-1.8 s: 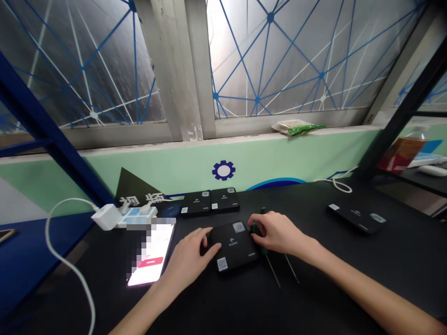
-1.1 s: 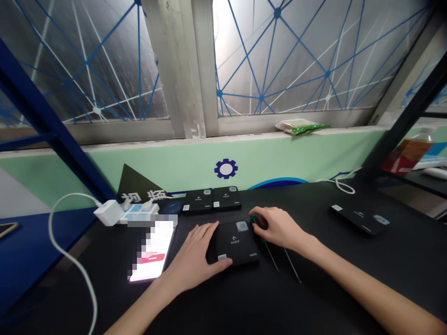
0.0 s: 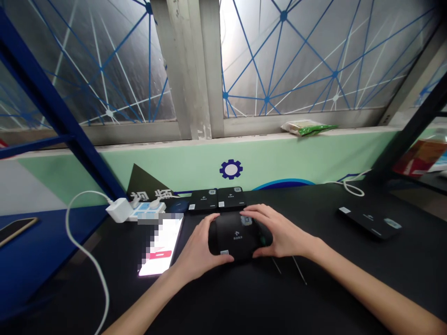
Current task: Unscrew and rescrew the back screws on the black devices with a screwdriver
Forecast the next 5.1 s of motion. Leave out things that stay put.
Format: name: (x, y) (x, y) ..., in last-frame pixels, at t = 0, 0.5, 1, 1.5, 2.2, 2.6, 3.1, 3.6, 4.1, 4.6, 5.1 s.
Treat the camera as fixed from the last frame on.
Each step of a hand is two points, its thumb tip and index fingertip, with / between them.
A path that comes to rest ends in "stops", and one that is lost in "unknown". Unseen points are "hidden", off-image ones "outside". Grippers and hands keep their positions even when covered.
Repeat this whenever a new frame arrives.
black rectangular device: (237, 236) (238, 236) (237, 237) (236, 240) (234, 241) (235, 240) (236, 240) (237, 242) (236, 246) (238, 243) (237, 242)
lime green and black screwdriver: (293, 259) (293, 259) (293, 259) (293, 259) (293, 259) (285, 240) (283, 219) (283, 205) (274, 196) (258, 200) (249, 204)
left hand: (230, 258)/(220, 217) (228, 251)/(221, 212) (222, 236)/(219, 214) (227, 238)/(232, 231) (233, 264)/(229, 224) (233, 263)/(226, 222) (233, 265)/(229, 219) (233, 267)/(230, 220) (233, 270)/(230, 228) (235, 267)/(229, 222) (234, 265)/(229, 223)
right hand: (256, 257)/(241, 214) (251, 237)/(250, 214) (251, 232)/(246, 211) (255, 240)/(248, 233) (263, 213)/(268, 220) (274, 228)/(291, 234) (268, 205)/(281, 216) (276, 190)/(279, 200) (276, 195)/(271, 193) (255, 205)/(251, 201) (243, 218)/(248, 218)

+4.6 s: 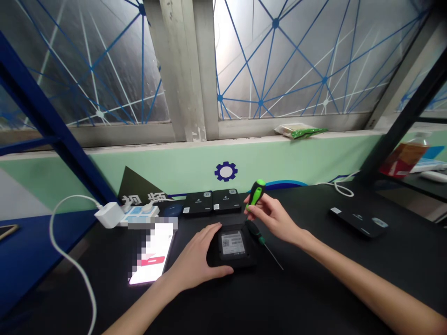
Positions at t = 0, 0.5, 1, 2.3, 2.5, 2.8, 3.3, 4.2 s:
lime green and black screwdriver: (251, 204) (244, 207) (243, 211) (241, 210) (242, 210) (242, 210) stops
right hand: (250, 207)/(246, 204) (239, 221)/(243, 221) (240, 220)/(243, 224) (237, 222)/(243, 226) stops

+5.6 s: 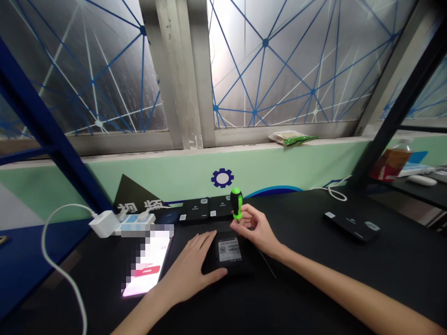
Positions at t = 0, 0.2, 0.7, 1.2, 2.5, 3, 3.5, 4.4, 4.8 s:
left hand: (223, 271)/(217, 233) (224, 271)/(217, 233) (224, 271)/(217, 233) (224, 271)/(218, 233) (224, 274)/(219, 235) (218, 256)/(220, 235) stops
right hand: (232, 228)/(238, 218) (232, 221)/(242, 216) (239, 215)/(233, 217) (234, 219)/(239, 217) (242, 216)/(234, 218) (239, 216)/(241, 217) (236, 219)/(240, 214) (234, 221)/(241, 219) (239, 217)/(234, 217)

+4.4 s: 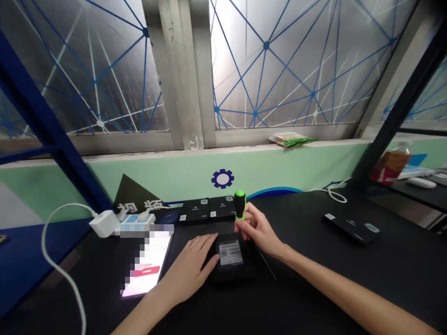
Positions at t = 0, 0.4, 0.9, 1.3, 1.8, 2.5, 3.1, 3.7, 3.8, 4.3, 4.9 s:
right hand: (235, 222)/(241, 220) (239, 218)/(234, 218) (240, 217)/(235, 219) (235, 222)/(237, 215) (236, 221)/(235, 214) (234, 223)/(241, 216) (235, 225)/(240, 214) (239, 220)/(239, 215) (238, 222)/(239, 213) stops

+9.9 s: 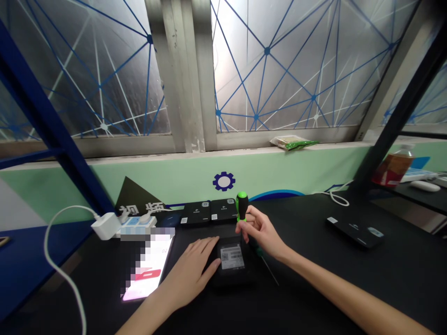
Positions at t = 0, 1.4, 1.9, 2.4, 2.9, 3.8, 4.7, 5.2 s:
right hand: (239, 223)/(243, 221) (237, 227)/(243, 222) (239, 223)/(239, 219) (236, 227)/(245, 227) (237, 226)/(238, 230) (238, 227)/(246, 227) (237, 231)/(242, 230) (239, 224)/(236, 228)

